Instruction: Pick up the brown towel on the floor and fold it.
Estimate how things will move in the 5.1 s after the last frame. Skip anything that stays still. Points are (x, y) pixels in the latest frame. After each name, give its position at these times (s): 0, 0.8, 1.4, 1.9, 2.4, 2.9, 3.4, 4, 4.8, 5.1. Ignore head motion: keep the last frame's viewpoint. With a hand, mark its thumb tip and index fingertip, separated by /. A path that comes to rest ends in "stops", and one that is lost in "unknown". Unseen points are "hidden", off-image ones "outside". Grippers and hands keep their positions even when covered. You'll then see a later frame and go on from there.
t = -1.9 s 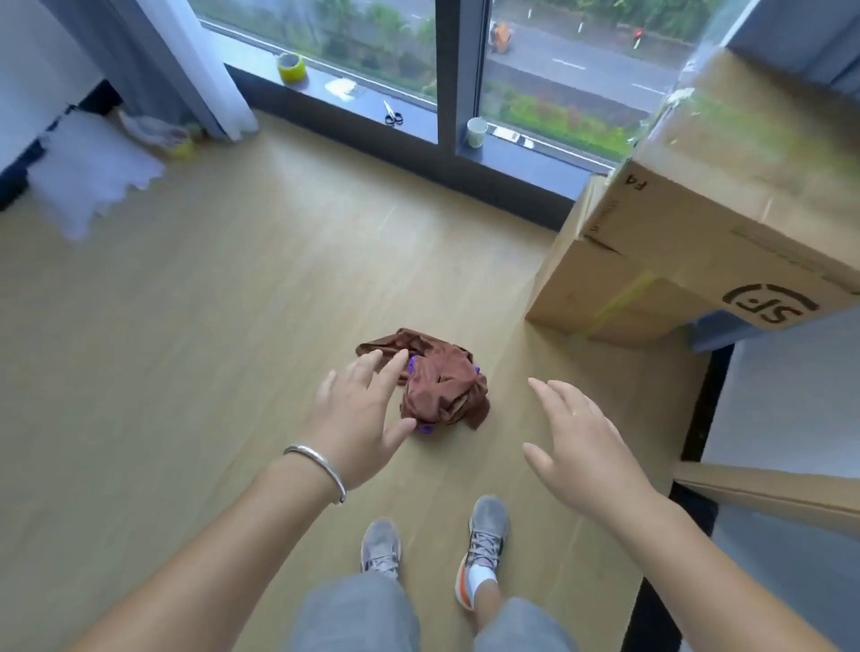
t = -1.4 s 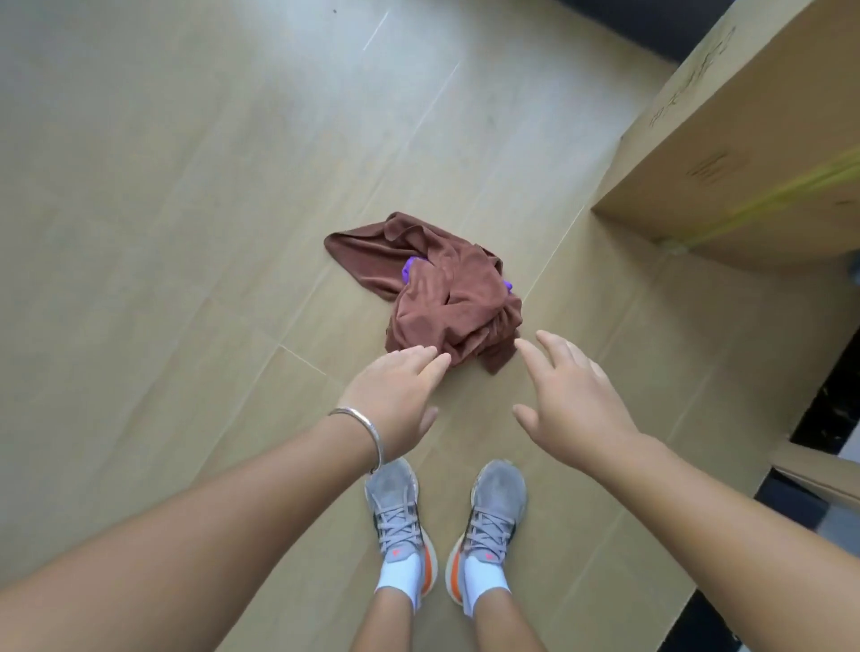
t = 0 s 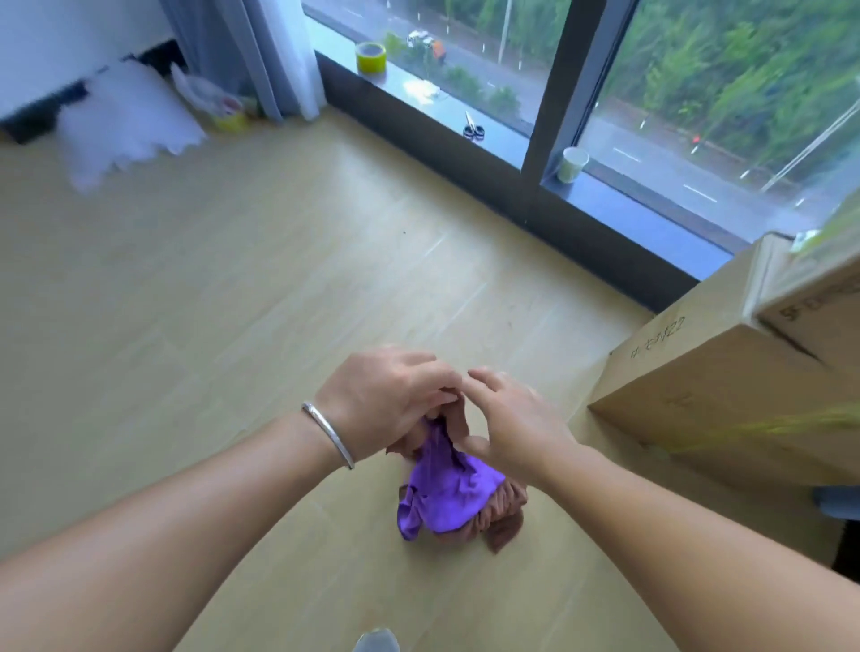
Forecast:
brown towel: (427, 428) outside outside outside outside outside outside (114, 632) (181, 567) (179, 570)
left hand: (451, 385)/(459, 390) outside outside outside outside outside outside outside outside/(176, 649) outside
right hand: (454, 436)/(450, 375) outside outside (22, 593)/(35, 600) outside outside (175, 593)/(163, 580) (223, 552)/(218, 569) (279, 568)/(240, 557) (265, 566)/(242, 554)

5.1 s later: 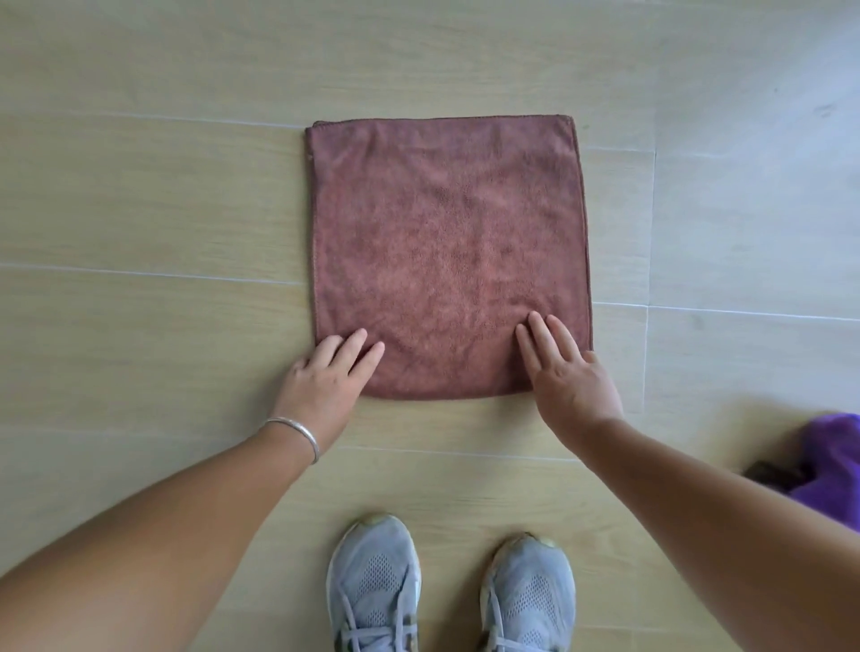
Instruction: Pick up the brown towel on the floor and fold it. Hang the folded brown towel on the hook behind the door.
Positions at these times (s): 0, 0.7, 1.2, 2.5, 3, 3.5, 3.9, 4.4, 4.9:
brown towel: (450, 255) (492, 197) hidden hidden hidden hidden hidden hidden hidden
left hand: (332, 388)/(373, 347) (273, 160)/(239, 165) unknown
right hand: (545, 369)/(526, 321) (823, 172)/(719, 175) unknown

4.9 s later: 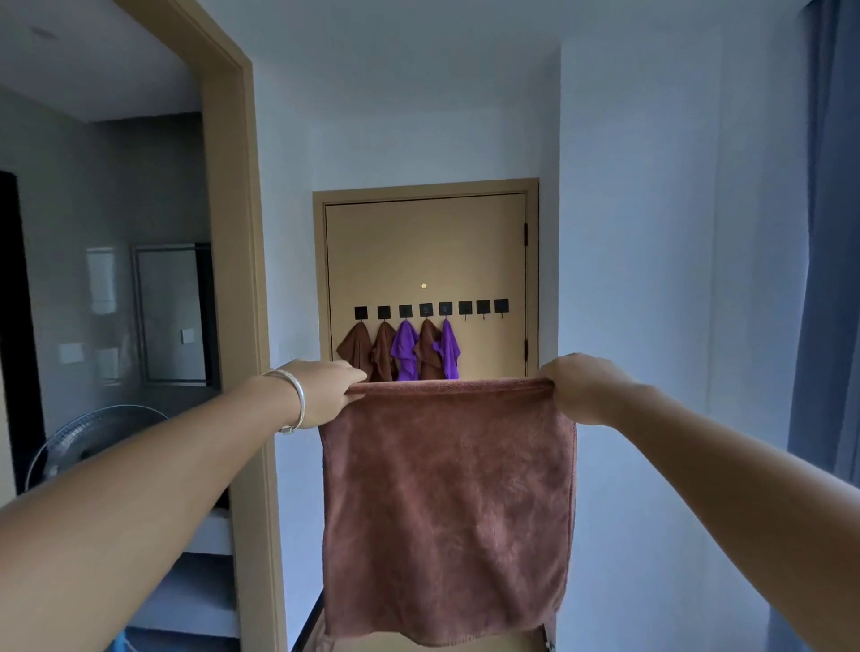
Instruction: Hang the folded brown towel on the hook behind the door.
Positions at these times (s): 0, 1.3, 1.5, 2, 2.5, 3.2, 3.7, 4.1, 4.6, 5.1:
brown towel: (449, 508) (412, 410) (417, 404) (439, 377) (446, 372) (449, 357) (463, 344) (465, 345) (460, 350) (470, 353)
left hand: (365, 387)/(346, 400) (368, 359)/(358, 365) (375, 359)/(365, 364) (404, 341)/(399, 346) (419, 342)/(414, 346) (422, 329)/(433, 323) (441, 321)/(449, 322) (446, 321)/(455, 315) (450, 331)/(454, 328) (461, 349)/(458, 343)
right hand: (567, 380)/(545, 394) (466, 357)/(463, 366) (465, 352)/(461, 360) (484, 336)/(476, 341) (486, 341)/(480, 347) (487, 327)/(477, 331) (483, 317)/(481, 312) (484, 317)/(474, 317) (475, 330)/(472, 327) (474, 343)/(468, 335)

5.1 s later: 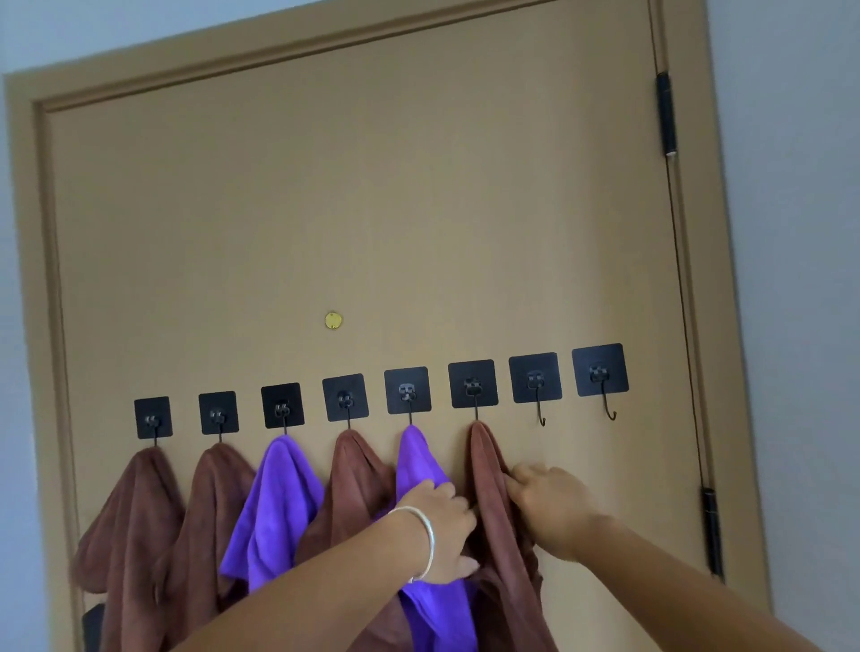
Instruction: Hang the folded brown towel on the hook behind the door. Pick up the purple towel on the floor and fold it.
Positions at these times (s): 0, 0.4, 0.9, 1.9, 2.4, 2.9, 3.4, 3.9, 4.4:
brown towel: (508, 551) (499, 560) (474, 579) hidden hidden hidden hidden hidden hidden
left hand: (473, 555)/(459, 513) (469, 424)/(473, 426) (611, 479)/(619, 409) unknown
right hand: (519, 510)/(494, 472) (595, 473)/(588, 463) (798, 523)/(765, 475) unknown

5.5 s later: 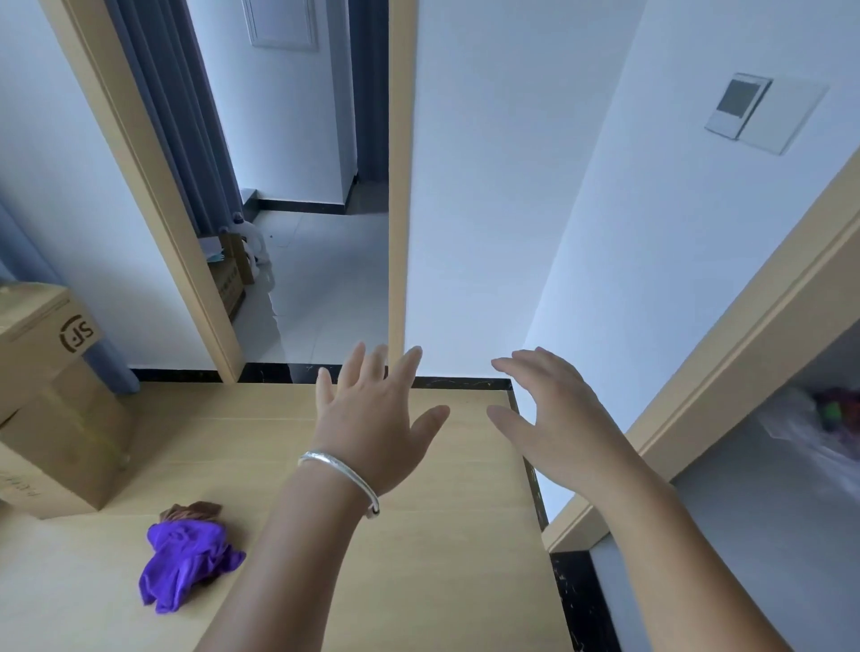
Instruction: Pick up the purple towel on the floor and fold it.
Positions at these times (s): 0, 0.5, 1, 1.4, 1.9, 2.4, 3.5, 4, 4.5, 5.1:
purple towel: (187, 562) (187, 562) (187, 562) (187, 562) (187, 562) (187, 562) (187, 562) (184, 556) (174, 556) (111, 567)
left hand: (444, 396)/(414, 337) (388, 302)/(368, 269) (357, 219)/(334, 194) (285, 215)/(260, 197) (107, 211)/(65, 195) outside (179, 516)/(176, 544) (186, 560)/(188, 595) (177, 583)/(162, 605) (86, 629)/outside
right hand: (492, 401)/(492, 354) (421, 304)/(418, 276) (387, 223)/(380, 206) (313, 216)/(302, 201) (139, 197)/(113, 183) outside (142, 501)/(127, 529) (166, 564)/(157, 590) (150, 568)/(139, 597) (96, 614)/(94, 606)

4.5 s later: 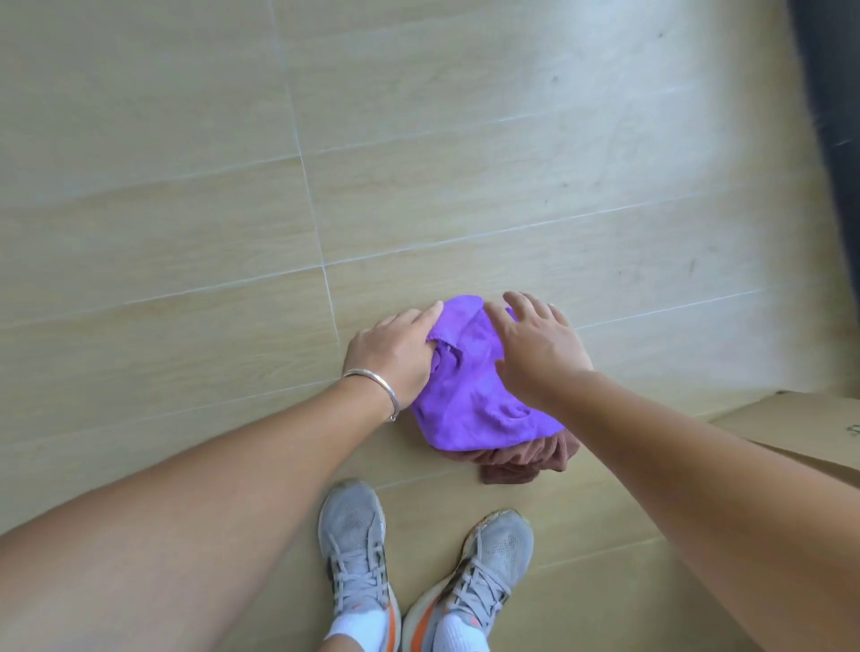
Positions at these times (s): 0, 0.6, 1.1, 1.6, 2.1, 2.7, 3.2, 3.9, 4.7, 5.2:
purple towel: (473, 380) (403, 175) hidden hidden outside outside hidden outside (95, 268) (160, 263)
left hand: (423, 333)/(436, 295) outside unknown
right hand: (503, 348)/(488, 296) (344, 9)/(366, 15) unknown

